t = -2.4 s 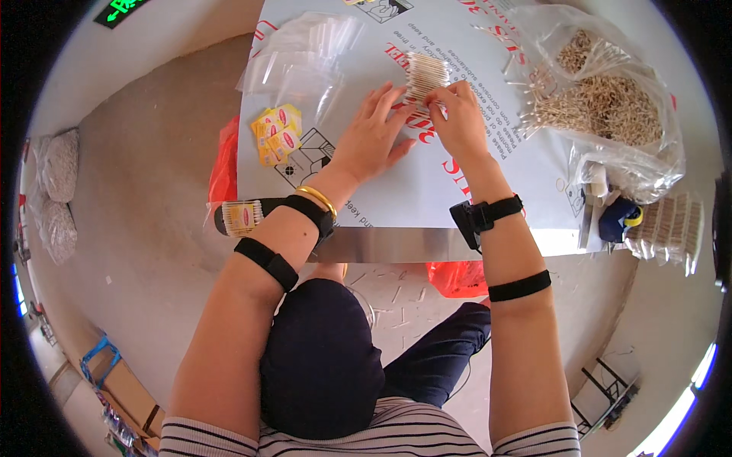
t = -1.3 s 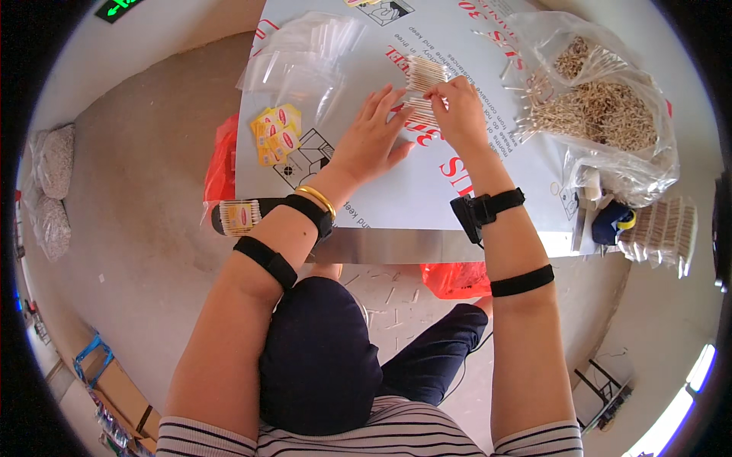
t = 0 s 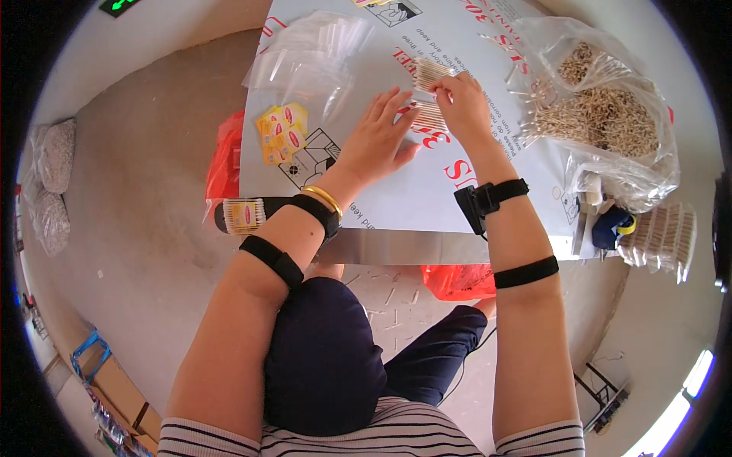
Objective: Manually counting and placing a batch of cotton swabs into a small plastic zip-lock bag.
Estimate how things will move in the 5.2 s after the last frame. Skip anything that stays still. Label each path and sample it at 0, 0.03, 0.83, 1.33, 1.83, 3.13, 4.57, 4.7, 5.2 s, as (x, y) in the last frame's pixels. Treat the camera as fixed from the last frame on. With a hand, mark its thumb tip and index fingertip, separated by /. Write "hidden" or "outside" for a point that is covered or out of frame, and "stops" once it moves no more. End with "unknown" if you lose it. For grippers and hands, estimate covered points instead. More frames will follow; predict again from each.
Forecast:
left hand: (417, 145)/(418, 110) (417, 145)/(418, 110) (414, 144)/(425, 111) (414, 143)/(422, 109) (406, 143)/(401, 98) (412, 148)/(399, 105) (409, 146)/(399, 123) (409, 147)/(398, 124) (410, 149)/(396, 129)
right hand: (440, 91)/(433, 89) (440, 91)/(433, 89) (471, 129)/(464, 119) (436, 136)/(461, 106) unknown

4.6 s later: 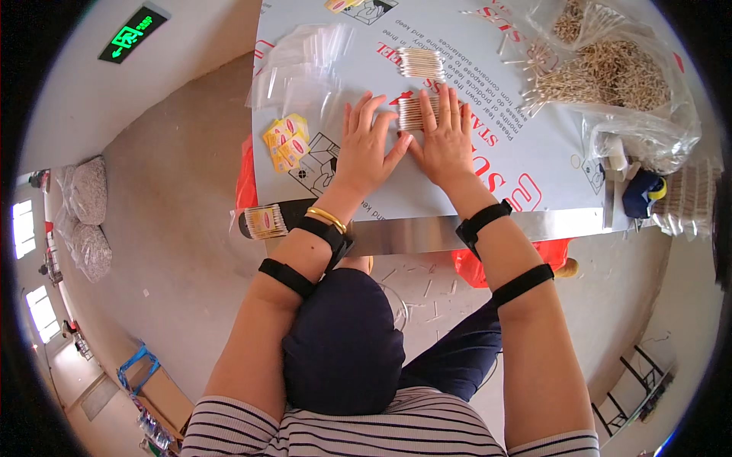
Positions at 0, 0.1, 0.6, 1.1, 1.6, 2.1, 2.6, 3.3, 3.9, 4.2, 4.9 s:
row of cotton swabs: hidden hidden hidden (413, 113) (411, 115) (324, 200) (303, 212) (290, 215) stops
small zip-lock bag with yellow label: (263, 221) (263, 221) (263, 221) (263, 221) (263, 221) (270, 219) (280, 216) stops
left hand: (407, 135)/(394, 114) (407, 136)/(394, 116) (409, 137)/(393, 121) (410, 138)/(393, 123) (324, 126)/(333, 120) (244, 205)/(238, 192) (258, 195)/(267, 197) (254, 197)/(267, 201) (252, 196)/(265, 200) (249, 197)/(262, 202) (249, 199)/(258, 202)

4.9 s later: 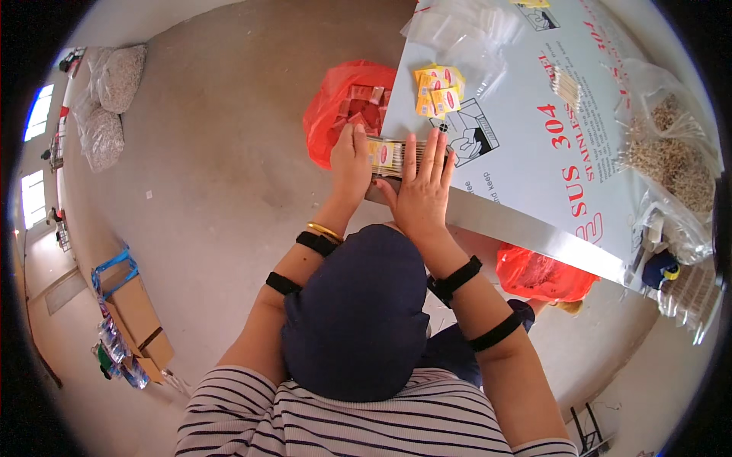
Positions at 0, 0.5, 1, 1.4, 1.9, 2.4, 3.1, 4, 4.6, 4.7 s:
row of cotton swabs: (403, 157) (405, 157) (418, 156) (404, 157) (405, 158) (406, 158) (397, 159) hidden hidden hidden
left hand: (359, 125)/(361, 133) (381, 169)/(386, 134) (389, 164)/(401, 140) (383, 160)/(389, 132) (359, 135)/(359, 142) (349, 132)/(357, 141) (356, 129)/(361, 139) (540, 129)/(545, 104) (542, 106)/(554, 84) (541, 106)/(555, 83)

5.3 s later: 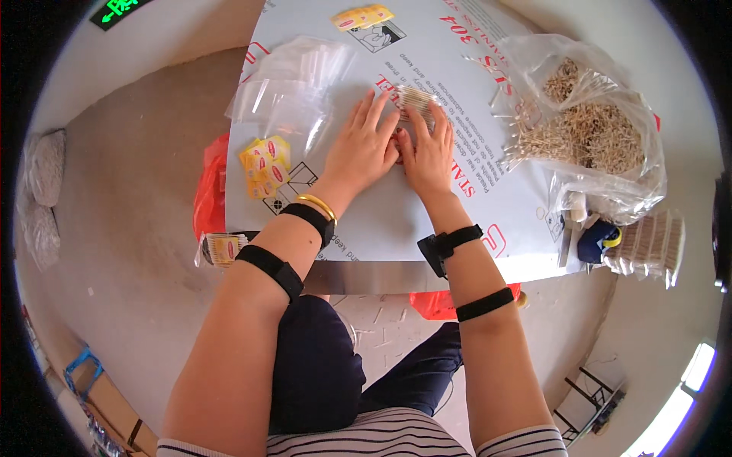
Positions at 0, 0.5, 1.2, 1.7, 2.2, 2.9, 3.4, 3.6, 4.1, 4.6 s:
row of cotton swabs: (415, 103) (413, 102) (406, 103) (407, 103) (409, 103) (417, 125) (416, 129) (414, 127) (408, 123) (380, 156)
right hand: (401, 132)/(411, 107) (409, 118)/(411, 103) (421, 106)/(414, 97) (424, 99)/(417, 92) (423, 96)/(417, 92) (436, 118)/(427, 108) (414, 138)/(429, 106) unknown

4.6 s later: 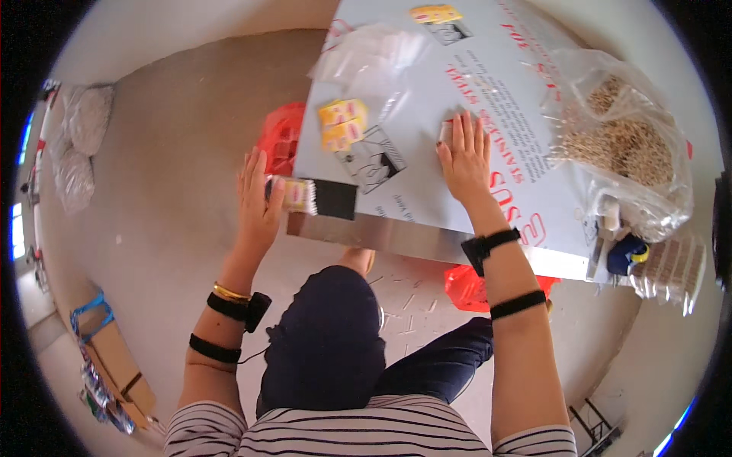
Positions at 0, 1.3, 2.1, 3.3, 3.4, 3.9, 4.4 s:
row of cotton swabs: (447, 133) (336, 200) (339, 202) (319, 195) (316, 194) (321, 194) (322, 192)
left hand: (282, 180)/(266, 149) (300, 171)/(290, 170) (316, 148)/(307, 119) (291, 166)/(295, 182) (289, 166)/(292, 181) (273, 174)/(282, 178) (282, 181)/(289, 176)
right hand: (438, 145)/(457, 116) (325, 215)/(345, 174) (327, 215)/(348, 174) (299, 208)/(332, 165) (295, 209)/(328, 166) (310, 210)/(332, 166) (322, 203)/(320, 163)

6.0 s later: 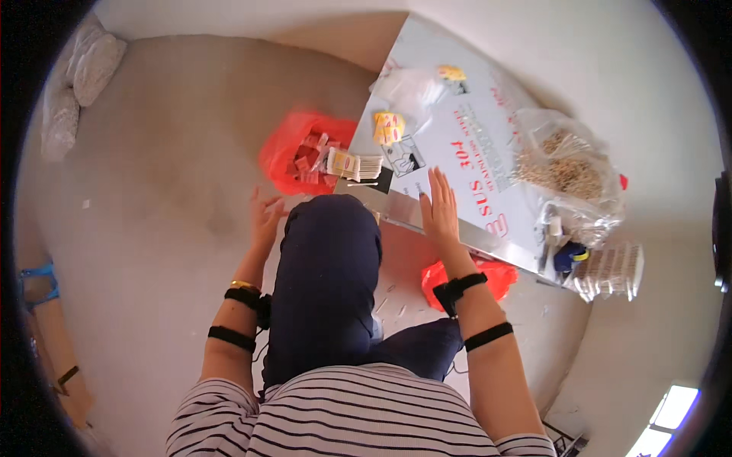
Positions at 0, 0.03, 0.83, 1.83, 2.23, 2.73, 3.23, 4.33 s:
small zip-lock bag with yellow label: (343, 163) (343, 163) (343, 163) (355, 170) (356, 170) (352, 168) stops
left hand: (288, 199)/(280, 184) (284, 201)/(276, 187) (110, 174)/(110, 121) (342, 148)/(327, 138) (346, 156)/(338, 145) (352, 176)/(330, 137) (353, 188)/(338, 134) (339, 159)/(332, 151)
right hand: (424, 194)/(434, 167) (429, 199)/(439, 173) (419, 216)/(435, 189) (380, 191)/(379, 186) (382, 187)/(382, 183) (379, 186)/(381, 171) (383, 185)/(380, 180) (353, 187)/(377, 156)

